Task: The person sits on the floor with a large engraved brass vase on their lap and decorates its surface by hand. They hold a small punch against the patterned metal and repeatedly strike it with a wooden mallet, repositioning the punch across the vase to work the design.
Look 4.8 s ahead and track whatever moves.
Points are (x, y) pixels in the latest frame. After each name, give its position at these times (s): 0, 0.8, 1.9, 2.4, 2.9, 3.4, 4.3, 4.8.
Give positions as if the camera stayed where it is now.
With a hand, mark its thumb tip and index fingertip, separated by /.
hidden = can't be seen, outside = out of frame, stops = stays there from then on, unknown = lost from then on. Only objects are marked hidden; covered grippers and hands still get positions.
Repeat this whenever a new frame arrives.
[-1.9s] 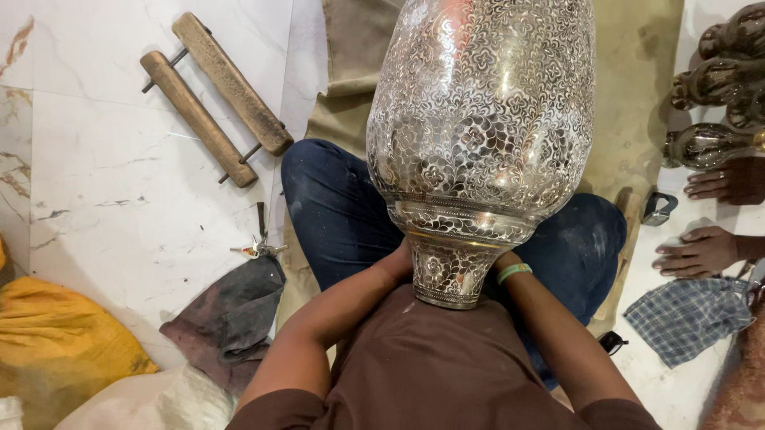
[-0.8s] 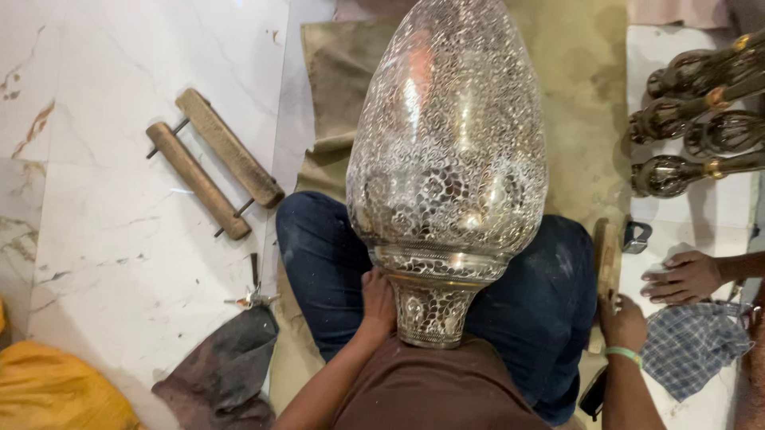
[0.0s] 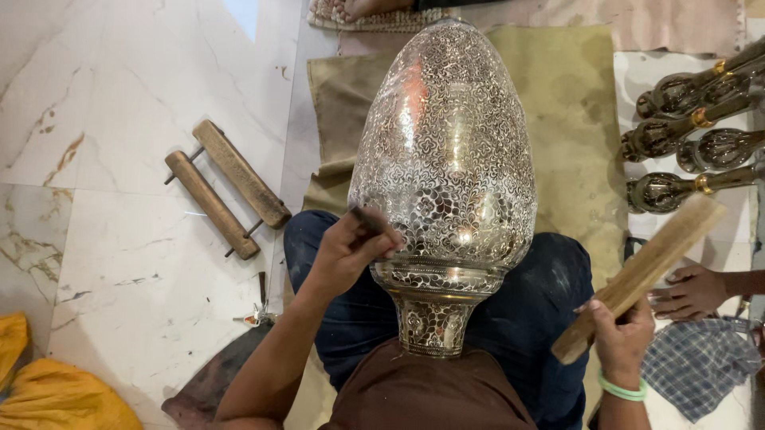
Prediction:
wooden mallet stick: (639, 277) (560, 262) (538, 179) (573, 198) (560, 210) (534, 220) (560, 213) (567, 260)
small dark metal punch: (371, 222) (438, 212) (434, 211) (437, 213) (443, 213) (449, 212) (449, 194) (474, 218)
left hand: (383, 239)/(381, 222) (444, 233)/(449, 201) (442, 232)/(446, 215) (439, 231)/(450, 203) (442, 233)/(454, 205) (443, 232)/(459, 201) (455, 218)/(471, 181) (456, 235)/(488, 212)
right hand: (598, 299)/(611, 285) (526, 296)/(549, 279) (551, 255)/(549, 195) (566, 273)/(566, 214) (568, 271)/(583, 215) (570, 279)/(584, 215) (577, 277)/(598, 229) (534, 308)/(564, 289)

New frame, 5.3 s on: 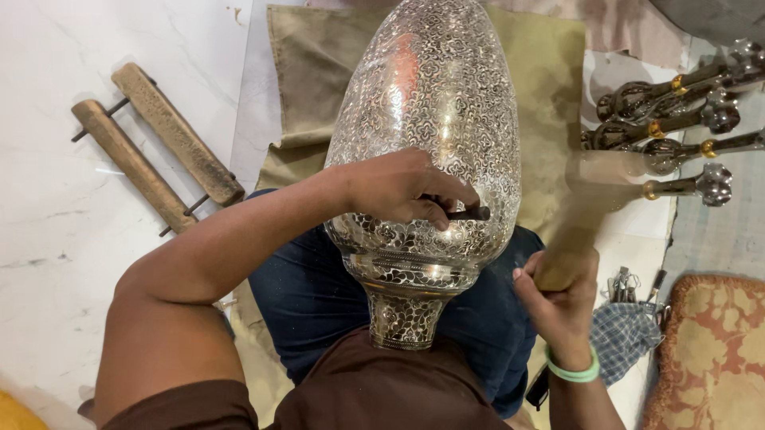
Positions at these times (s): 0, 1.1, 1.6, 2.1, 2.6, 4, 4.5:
wooden mallet stick: (580, 227) (522, 234) (504, 234) (533, 244) (635, 265) (635, 211) (512, 213)
left hand: (443, 231)/(476, 206) (439, 230)/(473, 210) (441, 229)/(468, 211) (443, 230)/(462, 211) (446, 228)/(476, 202) (443, 222)/(465, 189) (443, 223)/(452, 204)
right hand: (523, 268)/(563, 226) (519, 271)/(550, 233) (516, 279)/(537, 249) (517, 281)/(543, 237) (545, 261)/(602, 227) (535, 248)/(556, 227) (532, 261)/(547, 220)

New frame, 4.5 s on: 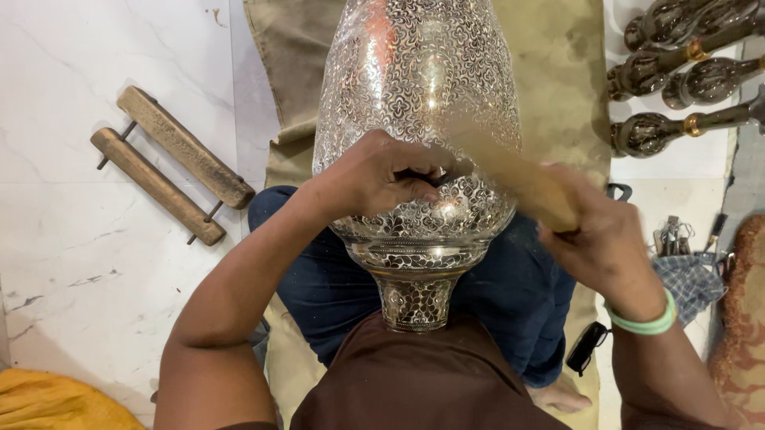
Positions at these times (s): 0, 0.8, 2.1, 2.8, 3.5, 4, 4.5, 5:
wooden mallet stick: (516, 176) (505, 168) (512, 169) (636, 106) (538, 128) (600, 85) (493, 96) (513, 93)
small dark metal punch: (445, 176) (439, 178) (440, 176) (452, 159) (442, 144) stops
left hand: (437, 198)/(443, 176) (436, 196)/(454, 167) (434, 189)/(458, 162) (448, 188)/(456, 145) (440, 173)/(440, 134) stops
right hand: (545, 224)/(555, 178) (540, 223)/(557, 174) (544, 223)/(566, 175) (559, 198)/(578, 143) (552, 198)/(576, 137) (537, 167)/(553, 133) (554, 169)/(550, 103) (565, 169)/(546, 105)

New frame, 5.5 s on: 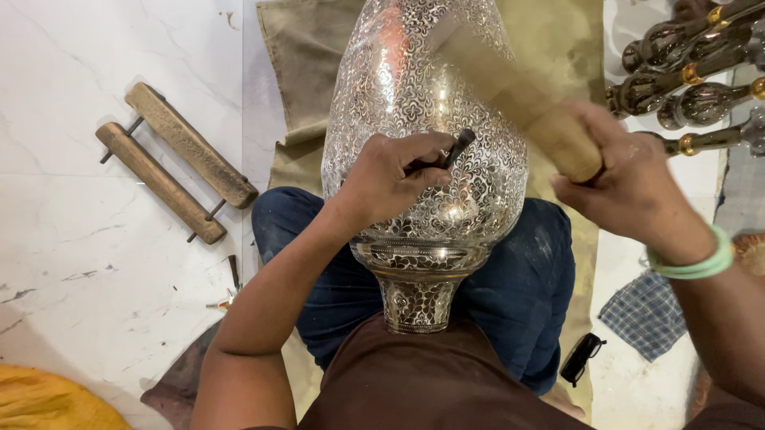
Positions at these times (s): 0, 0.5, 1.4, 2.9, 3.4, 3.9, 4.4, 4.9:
wooden mallet stick: (520, 102) (504, 123) (548, 95) (510, 72) (495, 17) (472, 81) (476, 74) (484, 53)
small dark metal punch: (453, 150) (453, 153) (455, 146) (436, 126) (433, 128) (436, 129) stops
left hand: (448, 179)/(452, 142) (451, 178)/(456, 142) (449, 172)/(451, 135) (442, 156)/(432, 121) (440, 156)/(431, 117) (440, 158)/(435, 122) stops
right hand: (559, 180)/(554, 125) (565, 186)/(560, 118) (575, 188)/(567, 120) (578, 140)/(567, 69) (557, 138)/(536, 66) (556, 133)/(533, 61) (561, 135)/(528, 69) (555, 141)/(536, 58)

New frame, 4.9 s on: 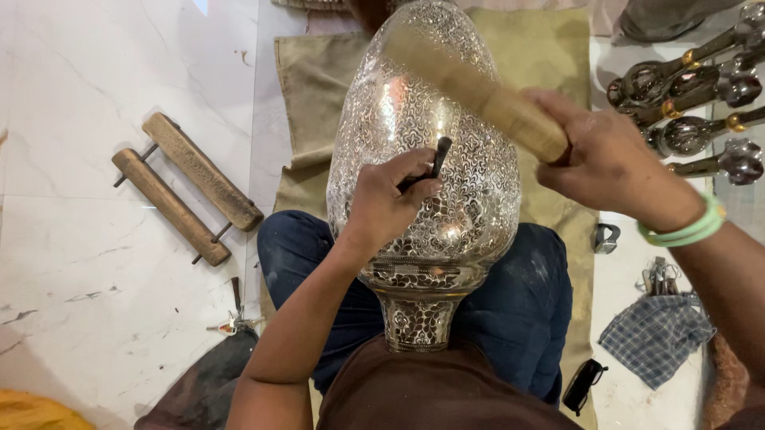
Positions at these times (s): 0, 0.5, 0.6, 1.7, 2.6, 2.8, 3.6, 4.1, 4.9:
wooden mallet stick: (478, 93) (478, 125) (503, 78) (472, 49) (421, 103) (411, 76) (422, 78) (441, 108) (443, 87)
small dark metal punch: (439, 158) (440, 159) (439, 157) (424, 154) (414, 152) (414, 151) (417, 149) stops
left hand: (439, 185)/(437, 154) (440, 184)/(438, 151) (441, 185)/(439, 153) (434, 180)/(423, 153) (429, 174)/(413, 143) (429, 174)/(414, 145) (429, 174)/(415, 144) stops
right hand: (544, 171)/(524, 98) (555, 171)/(535, 109) (560, 173)/(541, 108) (540, 122)/(511, 52) (518, 134)/(473, 71) (514, 129)/(470, 57) (531, 134)/(490, 65) (530, 133)/(491, 73) (544, 139)/(506, 65)

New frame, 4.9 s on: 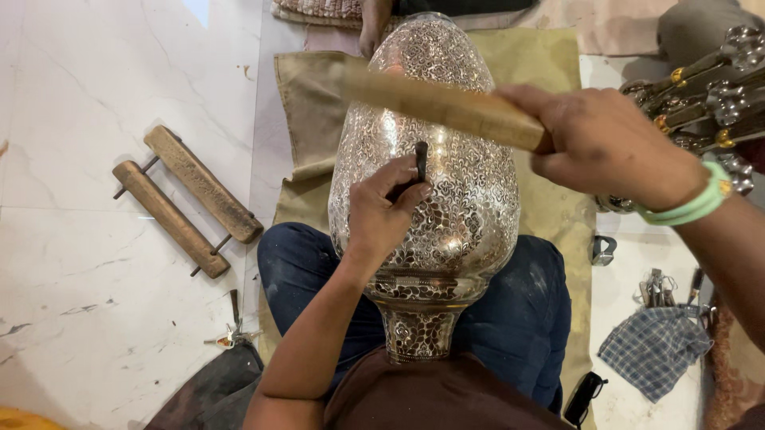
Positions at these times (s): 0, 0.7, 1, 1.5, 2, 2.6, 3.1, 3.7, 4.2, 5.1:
wooden mallet stick: (442, 105) (430, 48) (441, 128) (620, 152) (569, 257) (626, 312) (524, 249) (625, 255) (557, 242) (540, 252)
small dark metal punch: (421, 162) (410, 163) (414, 166) (407, 147) (463, 188) (468, 206) (471, 195) stops
left hand: (428, 187)/(420, 157) (423, 183)/(406, 159) (427, 183)/(411, 161) (419, 180)/(414, 165) (446, 208)/(468, 181) (443, 214)/(469, 200) (450, 213)/(480, 185) (452, 212)/(477, 184) (453, 211)/(478, 184) (454, 211)/(471, 189)
right hand: (539, 155)/(502, 85) (537, 112)/(500, 38) (536, 131)/(475, 75) (551, 229)/(585, 187) (527, 299)/(563, 271) (531, 304)/(582, 280) (519, 302)/(546, 256) (539, 302)/(570, 272) (539, 300)/(581, 255) (538, 312)/(574, 276)

